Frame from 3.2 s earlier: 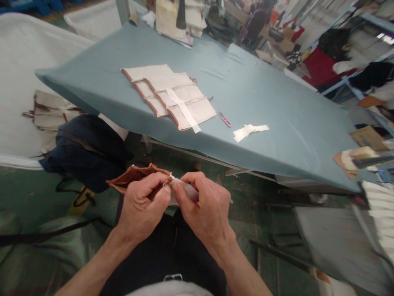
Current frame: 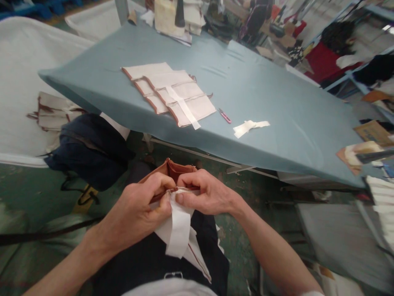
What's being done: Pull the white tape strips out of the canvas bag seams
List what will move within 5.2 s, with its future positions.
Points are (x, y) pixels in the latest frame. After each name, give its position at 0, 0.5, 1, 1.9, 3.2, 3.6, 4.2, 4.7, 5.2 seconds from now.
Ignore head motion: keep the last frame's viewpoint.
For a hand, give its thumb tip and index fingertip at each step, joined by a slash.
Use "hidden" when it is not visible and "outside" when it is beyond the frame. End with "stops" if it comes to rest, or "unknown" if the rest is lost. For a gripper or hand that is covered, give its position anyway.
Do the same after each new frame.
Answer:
canvas bag with brown lining: (175, 212) (184, 209) (187, 211) (195, 217) (194, 230) (214, 223) (203, 223) (198, 219) (193, 219)
white tape strip: (180, 226) (181, 224) (192, 233) (202, 261) (153, 197) hidden hidden hidden hidden
left hand: (166, 193)/(173, 194) (167, 194)/(178, 199) (172, 202)/(184, 207) (184, 233)/(174, 249) (163, 170)/(166, 178) (196, 170)/(202, 178) (198, 183)/(188, 196) (196, 193)/(189, 209) (193, 191)/(186, 202)
right hand: (175, 198)/(190, 200) (181, 185)/(189, 200) (194, 205)/(199, 216) (196, 237)/(205, 234) (204, 204)/(215, 199) (209, 188)/(222, 187) (204, 192)/(210, 192) (201, 192)/(208, 196) (199, 193)/(201, 183)

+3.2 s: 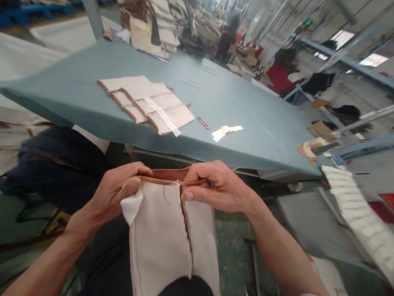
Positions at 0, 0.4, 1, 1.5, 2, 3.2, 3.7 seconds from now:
canvas bag with brown lining: (172, 230) (187, 217) (180, 221) (175, 219) (170, 219) (160, 236) (162, 221)
white tape strip: (131, 206) hidden hidden hidden hidden (202, 218) hidden
left hand: (141, 176)/(145, 185) (169, 171)/(177, 178) (174, 184)/(167, 198) (173, 194)/(168, 211) (170, 192)/(165, 204) (157, 177)/(152, 193) (160, 175)/(151, 189)
right hand: (176, 200)/(191, 197) (178, 184)/(194, 184) (180, 192)/(186, 191) (178, 192)/(186, 196) (175, 193)/(178, 184) (161, 197)/(165, 200) (164, 186)/(170, 191)

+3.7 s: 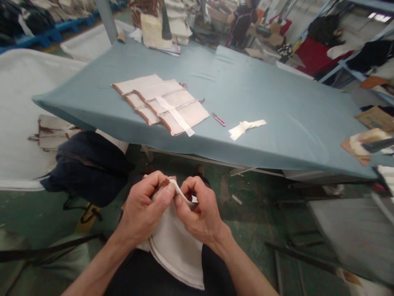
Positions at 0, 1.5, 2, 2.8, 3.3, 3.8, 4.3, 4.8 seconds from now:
canvas bag with brown lining: (175, 238) hidden hidden (155, 190) (169, 205) (176, 207) (170, 217) (169, 207)
white tape strip: (175, 116) (162, 105) (173, 113) (192, 156) (208, 200) (203, 194) (191, 209) (195, 183)
right hand: (177, 197)/(184, 202) (162, 107)/(168, 107) (163, 100)/(167, 103) (200, 159)/(193, 162) (210, 196)/(208, 206) (195, 179)/(192, 189) (177, 187)/(182, 198) (189, 152)/(190, 165)

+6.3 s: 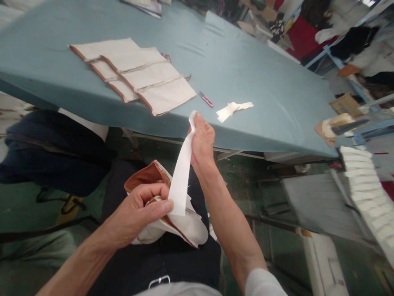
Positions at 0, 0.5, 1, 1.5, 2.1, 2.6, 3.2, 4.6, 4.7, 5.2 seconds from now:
canvas bag with brown lining: (163, 207) (152, 195) (159, 196) (152, 188) (143, 191) (126, 206) (130, 203) (148, 196) (147, 197) (144, 204)
white tape strip: (182, 169) (195, 168) (192, 175) (175, 189) (167, 184) (146, 208) (150, 206) (164, 176) stops
left hand: (174, 205)/(160, 214) (166, 192)/(156, 198) (161, 180)/(147, 181) (172, 190)/(163, 198) (159, 195)/(160, 181) (138, 195)/(124, 197) unknown
right hand: (199, 107)/(192, 126) (231, 131)/(227, 144) (229, 169)/(223, 177) (199, 180)/(194, 165) (167, 183)/(170, 191) (148, 208)/(154, 215) (152, 203)/(155, 208) (157, 168)/(161, 178) (156, 168)/(160, 177) (150, 166)/(155, 175)

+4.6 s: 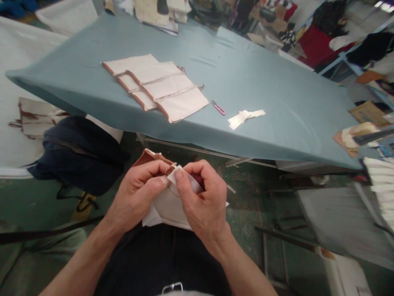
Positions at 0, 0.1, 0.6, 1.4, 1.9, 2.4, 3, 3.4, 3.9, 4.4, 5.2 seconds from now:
canvas bag with brown lining: (169, 197) (168, 199) (166, 205) (161, 192) (148, 187) (162, 212) (173, 207) (168, 202) (168, 217) stops
white tape strip: (185, 179) (184, 181) (181, 178) (177, 184) (163, 192) (182, 218) (199, 234) (187, 230) (186, 238) (186, 240) (193, 246)
left hand: (169, 180)/(174, 185) (168, 180)/(173, 184) (165, 182)/(169, 181) (160, 185)/(160, 193) (150, 193)/(153, 203) (158, 195)/(153, 203) (170, 193)/(166, 211) (165, 189)/(164, 201) (161, 188)/(167, 189) (157, 191)/(174, 191) (160, 196)/(163, 211)
right hand: (179, 171)/(181, 181) (178, 171)/(180, 180) (171, 169)/(175, 178) (165, 177)/(170, 186) (146, 189)/(166, 196) (169, 185)/(172, 201) (168, 204)/(187, 187) (169, 193)/(195, 190) (167, 192)/(186, 190) (174, 192)/(181, 194) (186, 203)/(181, 208)

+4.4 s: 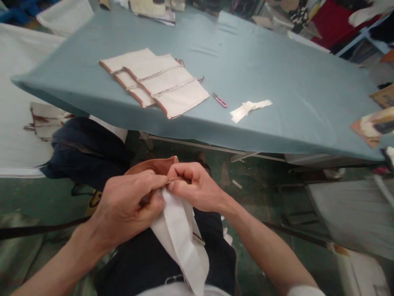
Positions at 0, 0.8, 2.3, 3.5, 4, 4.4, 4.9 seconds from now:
canvas bag with brown lining: (167, 215) (165, 215) (171, 219) (169, 165) (178, 155) (172, 155) (172, 144)
white tape strip: hidden hidden (142, 257) (167, 191) (178, 176) (179, 185) (174, 177)
white tape strip: (182, 237) (190, 243) (194, 243) (189, 148) (187, 134) (177, 132) (173, 123)
left hand: (154, 188)/(170, 187) (155, 193)/(160, 207) (174, 214)/(151, 228) (192, 141)/(168, 156) (184, 127)/(172, 140) (178, 127)/(171, 134) (175, 125)/(157, 133)
right hand: (170, 189)/(178, 191) (183, 200)/(178, 204) (177, 220)/(178, 220) (207, 171)/(206, 172) (180, 174)/(187, 181) (173, 174)/(185, 178) (178, 182)/(181, 186)

